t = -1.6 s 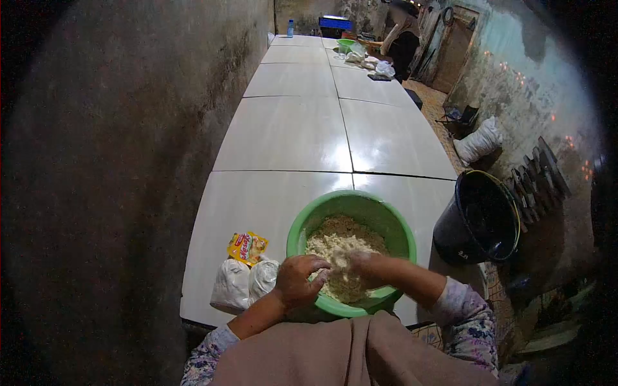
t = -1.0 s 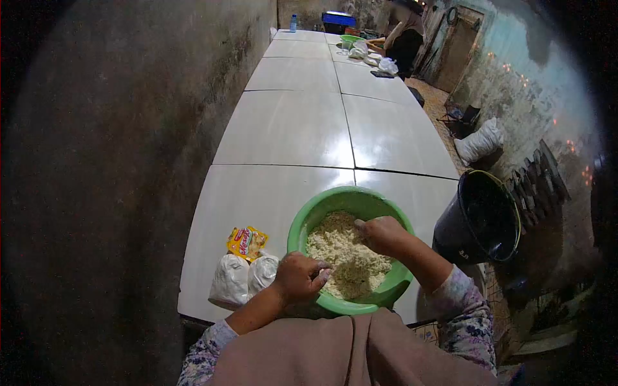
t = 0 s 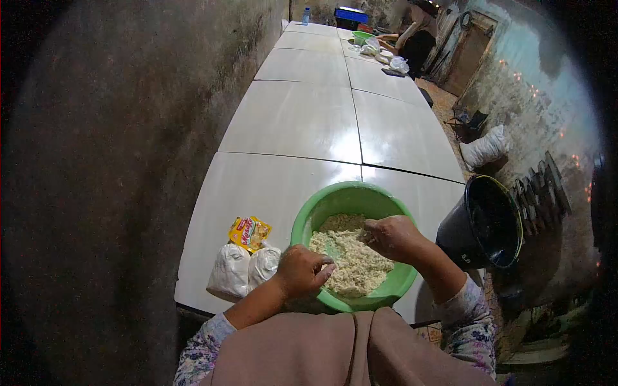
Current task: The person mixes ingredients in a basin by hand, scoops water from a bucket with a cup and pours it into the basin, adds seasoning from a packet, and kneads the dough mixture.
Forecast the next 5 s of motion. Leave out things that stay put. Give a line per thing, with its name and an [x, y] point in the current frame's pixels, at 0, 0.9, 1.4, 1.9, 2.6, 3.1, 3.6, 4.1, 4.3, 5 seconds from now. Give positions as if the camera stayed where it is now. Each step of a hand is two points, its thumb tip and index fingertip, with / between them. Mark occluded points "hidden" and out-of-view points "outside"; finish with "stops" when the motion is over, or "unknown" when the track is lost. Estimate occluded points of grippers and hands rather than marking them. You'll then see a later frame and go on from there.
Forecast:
crumbly pale dough mixture: [350, 258] [349, 257] [350, 256] [351, 252] [348, 252] [353, 254] [352, 253] [357, 257] [362, 259] [362, 259]
left hand: [333, 266]/[330, 263] [333, 267]/[328, 264] [330, 272]/[327, 269] [330, 270]/[326, 268] [332, 270]/[328, 267] [331, 270]/[327, 267] [331, 269]/[325, 267] [340, 273]/[333, 265] [358, 273]/[353, 258] [359, 266]/[353, 250]
right hand: [365, 239]/[369, 230] [360, 241]/[357, 228] [349, 261]/[331, 250] [362, 228]/[367, 214] [373, 256]/[363, 241] [361, 235]/[361, 220] [362, 233]/[358, 225] [369, 263]/[365, 258] [361, 264]/[358, 261] [358, 259]/[357, 253]

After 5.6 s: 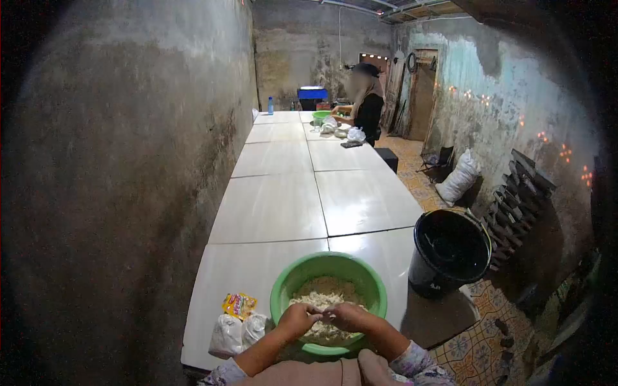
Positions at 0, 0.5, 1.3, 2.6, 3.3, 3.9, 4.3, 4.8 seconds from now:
left hand: [320, 314]/[318, 312] [320, 309]/[319, 305] [319, 311]/[312, 310] [317, 312]/[316, 304] [313, 307]/[316, 299] [316, 310]/[314, 302] [316, 314]/[314, 307] [316, 312]/[314, 307]
right hand: [328, 318]/[324, 314] [337, 304]/[328, 299] [332, 306]/[332, 305] [328, 317]/[317, 292] [329, 308]/[322, 290] [450, 229]/[453, 227] [451, 239]/[454, 236] [457, 225]/[461, 223]

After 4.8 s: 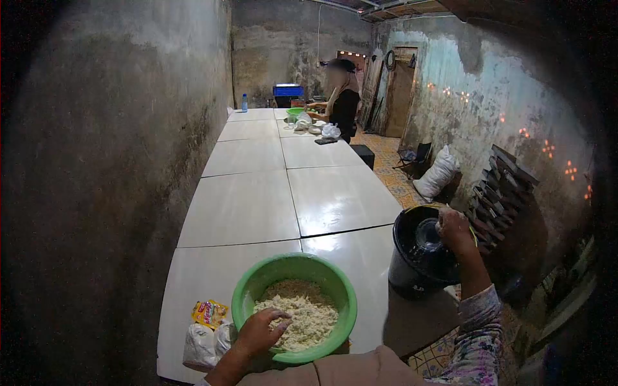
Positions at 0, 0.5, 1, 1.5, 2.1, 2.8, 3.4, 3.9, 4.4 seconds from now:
clear plastic measuring cup: [429, 234] [431, 232] [431, 230] [434, 230] [436, 226] [439, 224] [442, 224] [397, 228] [301, 279]
left hand: [289, 322]/[286, 316] [289, 321]/[286, 316] [289, 323]/[286, 316] [289, 323]/[285, 317] [289, 323]/[287, 317] [290, 322]/[286, 315] [290, 321]/[287, 315] [285, 321]/[283, 309] [259, 304]/[240, 281]
right hand: [439, 223]/[444, 220] [442, 217]/[445, 215] [442, 218]/[445, 212] [448, 216]/[449, 212] [448, 218]/[451, 210] [453, 214]/[456, 206] [454, 213]/[459, 213] [413, 217]/[420, 219] [305, 293]/[311, 293]

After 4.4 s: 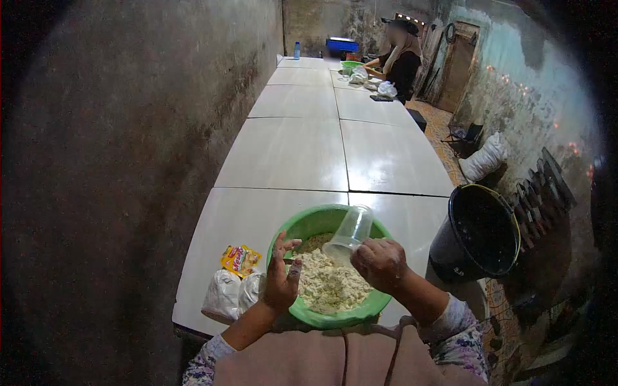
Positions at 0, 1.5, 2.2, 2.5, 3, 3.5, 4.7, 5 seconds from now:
clear plastic measuring cup: [349, 236] [470, 234] stops
left hand: [301, 259]/[283, 229] [300, 243]/[290, 226] [286, 247]/[289, 234] [285, 250]/[290, 234] [287, 249]/[292, 236] [289, 249]/[293, 235] [289, 249]/[291, 241] [290, 250]/[292, 244]
right hand: [354, 254]/[362, 255] [385, 255]/[386, 239] [313, 270]/[311, 260] [330, 268]/[319, 249] [324, 269]/[310, 258] [351, 306]/[332, 297] [339, 273]/[333, 267] [329, 261]/[316, 243]

